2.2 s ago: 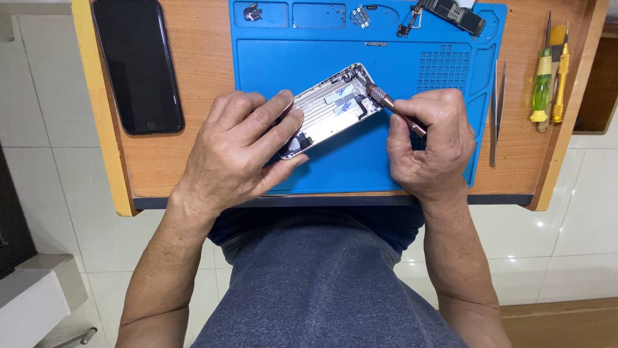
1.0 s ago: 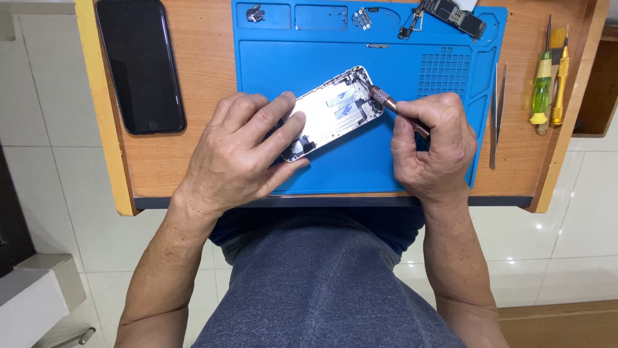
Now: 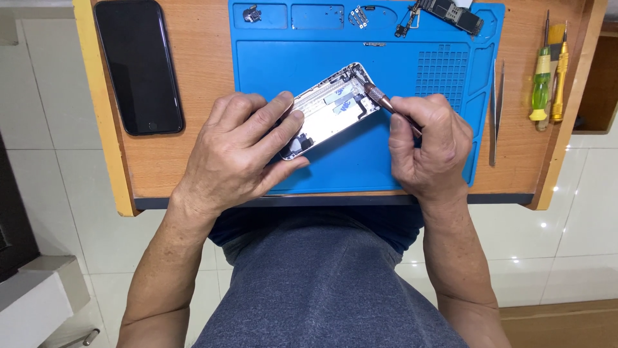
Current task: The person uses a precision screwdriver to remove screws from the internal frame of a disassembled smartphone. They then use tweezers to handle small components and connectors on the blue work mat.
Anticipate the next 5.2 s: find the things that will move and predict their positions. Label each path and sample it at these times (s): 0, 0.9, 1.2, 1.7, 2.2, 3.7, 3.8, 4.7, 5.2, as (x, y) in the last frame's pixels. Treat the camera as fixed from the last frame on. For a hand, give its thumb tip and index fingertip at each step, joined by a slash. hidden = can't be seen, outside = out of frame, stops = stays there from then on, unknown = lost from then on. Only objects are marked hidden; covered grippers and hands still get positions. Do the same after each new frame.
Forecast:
copper-colored precision screwdriver: (391, 106) (393, 107) (392, 107) (396, 106) (431, 68) (431, 58) (429, 58) (449, 63) (457, 65)
left hand: (310, 163)/(297, 115) (310, 163)/(297, 116) (310, 163)/(297, 116) (312, 164)/(297, 117) (313, 162)/(307, 109) (365, 84)/(372, 32) (372, 86)/(382, 24) (379, 91)/(384, 30) (449, 291)/(469, 269)
right hand: (392, 117)/(398, 101) (396, 117)/(402, 99) (397, 115)/(401, 101) (402, 114)/(404, 102) (441, 78)/(439, 69) (432, 69)/(433, 54) (431, 69)/(432, 56) (454, 72)/(452, 63) (461, 74)/(459, 64)

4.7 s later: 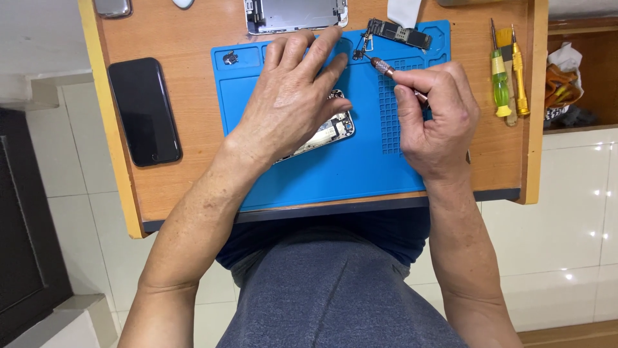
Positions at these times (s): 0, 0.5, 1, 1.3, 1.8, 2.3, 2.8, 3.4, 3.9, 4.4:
open silver smartphone housing: (302, 129) (302, 129) (302, 129) (302, 129) (302, 129) (302, 129) (302, 129) (298, 125) (296, 116) (298, 119)
copper-colored precision screwdriver: (396, 76) (402, 77) (392, 82) (386, 86) (385, 85) (384, 89) (393, 89) (375, 114) (365, 116) (360, 115)
left hand: (348, 108)/(341, 57) (383, 266)/(402, 246) (273, 205)/(278, 205) (248, 182)/(246, 170) (250, 185)/(247, 173) (249, 185)/(247, 176) (269, 178)/(249, 150) (288, 153)/(271, 124) (286, 154)/(273, 120) (287, 155)/(274, 127)
right hand: (401, 83)/(399, 76) (407, 84)/(405, 76) (398, 88)/(397, 80) (391, 92)/(389, 85) (388, 90)/(386, 83) (384, 94)/(387, 84) (392, 96)/(399, 83) (375, 126)/(382, 110) (362, 130)/(371, 113) (357, 129)/(365, 113)

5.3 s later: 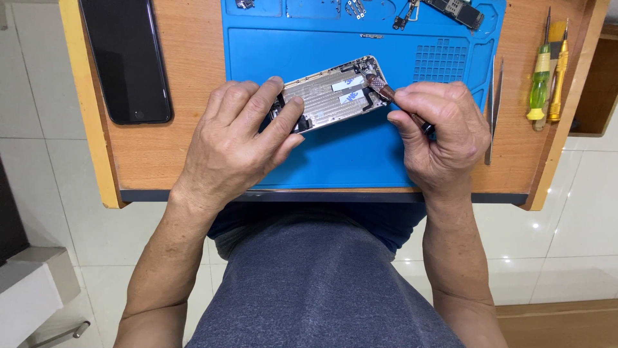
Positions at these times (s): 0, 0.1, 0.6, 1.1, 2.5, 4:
right hand: (392, 116)/(401, 98) (391, 115)/(401, 98) (381, 108)/(399, 101) (383, 110)/(398, 101) (390, 109)/(398, 92) (393, 108)/(402, 89)

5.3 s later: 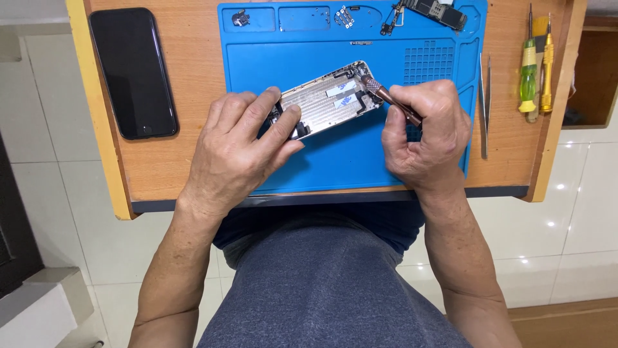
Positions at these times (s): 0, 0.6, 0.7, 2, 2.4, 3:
copper-colored precision screwdriver: (392, 101) (412, 62) (412, 61) (411, 69) (429, 70) (435, 69)
left hand: (306, 142)/(292, 109) (314, 144)/(298, 106) (326, 144)/(308, 102) (350, 35)/(379, 14) (364, 65)/(376, 22) (364, 77)/(372, 27)
right hand: (395, 105)/(397, 92) (417, 75)/(417, 60) (416, 75)/(415, 58) (407, 77)/(410, 59) (429, 80)/(429, 64) (439, 80)/(441, 66)

